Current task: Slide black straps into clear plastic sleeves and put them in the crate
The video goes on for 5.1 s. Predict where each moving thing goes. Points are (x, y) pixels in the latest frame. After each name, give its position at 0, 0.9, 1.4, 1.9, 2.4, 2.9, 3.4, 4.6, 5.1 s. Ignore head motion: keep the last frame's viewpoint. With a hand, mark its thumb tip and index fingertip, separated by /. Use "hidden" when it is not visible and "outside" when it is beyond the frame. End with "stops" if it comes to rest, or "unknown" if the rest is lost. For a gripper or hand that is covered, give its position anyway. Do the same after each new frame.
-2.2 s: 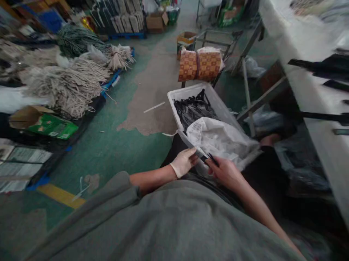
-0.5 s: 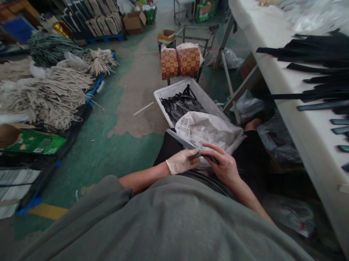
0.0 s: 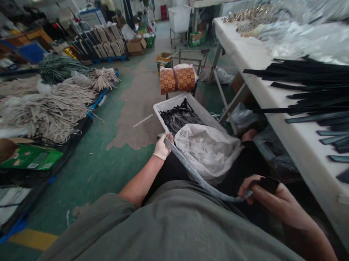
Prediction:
black strap: (197, 178) (231, 161) (199, 182) (198, 110) hidden hidden hidden hidden hidden
clear plastic sleeve: (194, 173) (222, 182) (198, 183) (202, 113) hidden hidden hidden hidden hidden
black strap: hidden hidden hidden hidden (256, 175) (250, 172) (259, 168) (240, 152) (231, 174)
clear plastic sleeve: hidden hidden hidden hidden hidden (195, 131) (206, 143) (223, 159) (214, 166)
left hand: (165, 134)/(168, 133) (229, 171)/(228, 176) (198, 155)/(196, 157) (193, 102)/(190, 105) (205, 140)/(201, 141) (196, 132)/(190, 135) (210, 135)/(207, 147) (221, 171)/(217, 174) (212, 155)/(211, 158)
right hand: (250, 184)/(243, 191) (235, 165)/(224, 162) (260, 175)/(255, 172) (261, 135)/(259, 135) (250, 169)/(244, 166) (245, 169)/(241, 165) (247, 161)/(236, 158) (228, 148)/(221, 150) (235, 164)/(217, 163)

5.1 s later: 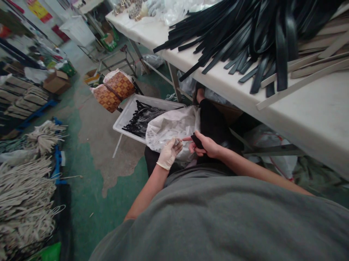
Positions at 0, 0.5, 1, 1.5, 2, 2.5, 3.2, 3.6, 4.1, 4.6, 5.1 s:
black strap: (196, 141) (185, 144) (177, 141) (159, 150) (151, 155) (134, 161) (160, 161) (165, 159) (158, 159) (163, 158) (170, 157)
clear plastic sleeve: (182, 145) (183, 138) (171, 136) (141, 148) (128, 158) (48, 181) (139, 164) (143, 163) (142, 161) stops
left hand: (175, 137)/(177, 140) (175, 138)/(180, 139) (171, 138)/(173, 139) (143, 149)/(148, 146) (152, 158)/(156, 154) (97, 167)/(97, 166) (151, 160)/(153, 163) (149, 159)/(153, 162) (155, 158)/(157, 160) (156, 157)/(157, 160) (158, 155)/(160, 158)
right hand: (192, 132)/(183, 141) (185, 140)/(183, 128) (182, 139)/(177, 134) (166, 149)/(173, 155) (157, 155)/(166, 159) (151, 161)/(159, 166) (162, 161)/(172, 164) (168, 159)/(178, 163) (164, 159)/(171, 161) (168, 158)/(177, 162) (173, 156)/(183, 160)

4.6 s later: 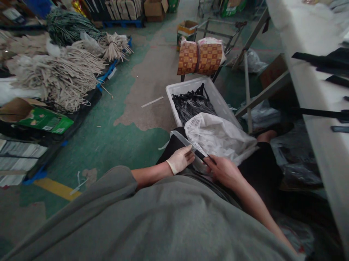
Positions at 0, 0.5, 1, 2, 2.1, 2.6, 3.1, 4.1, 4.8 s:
black strap: (198, 153) (207, 159) (203, 153) (199, 151) (209, 158) (195, 175) (211, 181) (223, 106) hidden
clear plastic sleeve: (178, 136) (182, 138) (188, 140) (187, 143) (200, 153) (194, 176) (206, 179) (222, 105) hidden
black strap: hidden hidden hidden hidden hidden (270, 167) (298, 160) hidden (254, 177)
left hand: (193, 146)/(191, 148) (198, 148)/(195, 150) (205, 153)/(201, 153) (210, 156)/(214, 160) (196, 143)/(204, 149) (207, 135)/(210, 136) (228, 174)/(230, 170) (219, 78)/(214, 80) (207, 132)/(203, 133)
right hand: (204, 158)/(207, 167) (211, 161)/(215, 172) (214, 164)/(219, 176) (217, 160)/(212, 158) (234, 163)/(228, 163) (253, 162)/(240, 162) (275, 154)/(255, 149) unknown

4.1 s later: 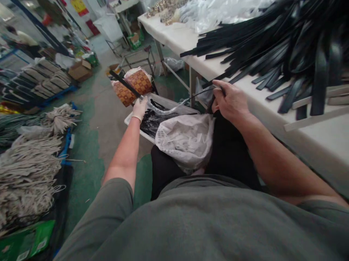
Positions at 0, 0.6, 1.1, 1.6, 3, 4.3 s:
black strap: hidden (223, 145) (201, 144) (190, 144) (195, 129) (201, 125)
clear plastic sleeve: hidden hidden (180, 146) (172, 152) (187, 139) (192, 148)
left hand: (147, 98)/(146, 100) (174, 136)/(172, 138) (178, 143)/(178, 143) (189, 161)/(186, 160) (190, 143)/(185, 144) (195, 155)/(192, 156)

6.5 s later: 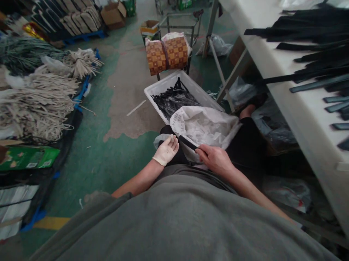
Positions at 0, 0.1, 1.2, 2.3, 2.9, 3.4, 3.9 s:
black strap: (189, 144) (186, 145) (180, 144) (185, 141) (195, 142) (190, 130) (196, 148)
clear plastic sleeve: (159, 138) (158, 139) (153, 143) (162, 139) (160, 133) (164, 139) (170, 136)
left hand: (170, 137)/(171, 136) (168, 137)/(169, 138) (172, 139)/(175, 140) (178, 136)/(183, 138) (172, 131)/(177, 130) (182, 132)/(190, 131) (184, 139)/(194, 140)
right hand: (197, 150)/(199, 157) (194, 151)/(197, 158) (187, 146)/(187, 143) (191, 142)/(187, 133) (213, 164)/(207, 149) (201, 145)/(197, 145) (216, 160)/(210, 160)

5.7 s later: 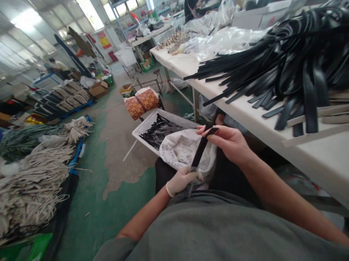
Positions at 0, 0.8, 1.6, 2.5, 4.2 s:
black strap: (195, 164) (161, 123) hidden hidden hidden
clear plastic sleeve: (187, 188) (163, 123) hidden hidden hidden
clear plastic sleeve: hidden hidden (194, 149) (189, 155) hidden
left hand: (201, 174)/(202, 180) (144, 118)/(148, 118) (193, 151)/(195, 152) (182, 137)/(186, 135) unknown
right hand: (207, 136)/(201, 134) (207, 129)/(205, 121) (220, 152)/(215, 151) (191, 171)/(189, 175) (330, 94)/(313, 90)

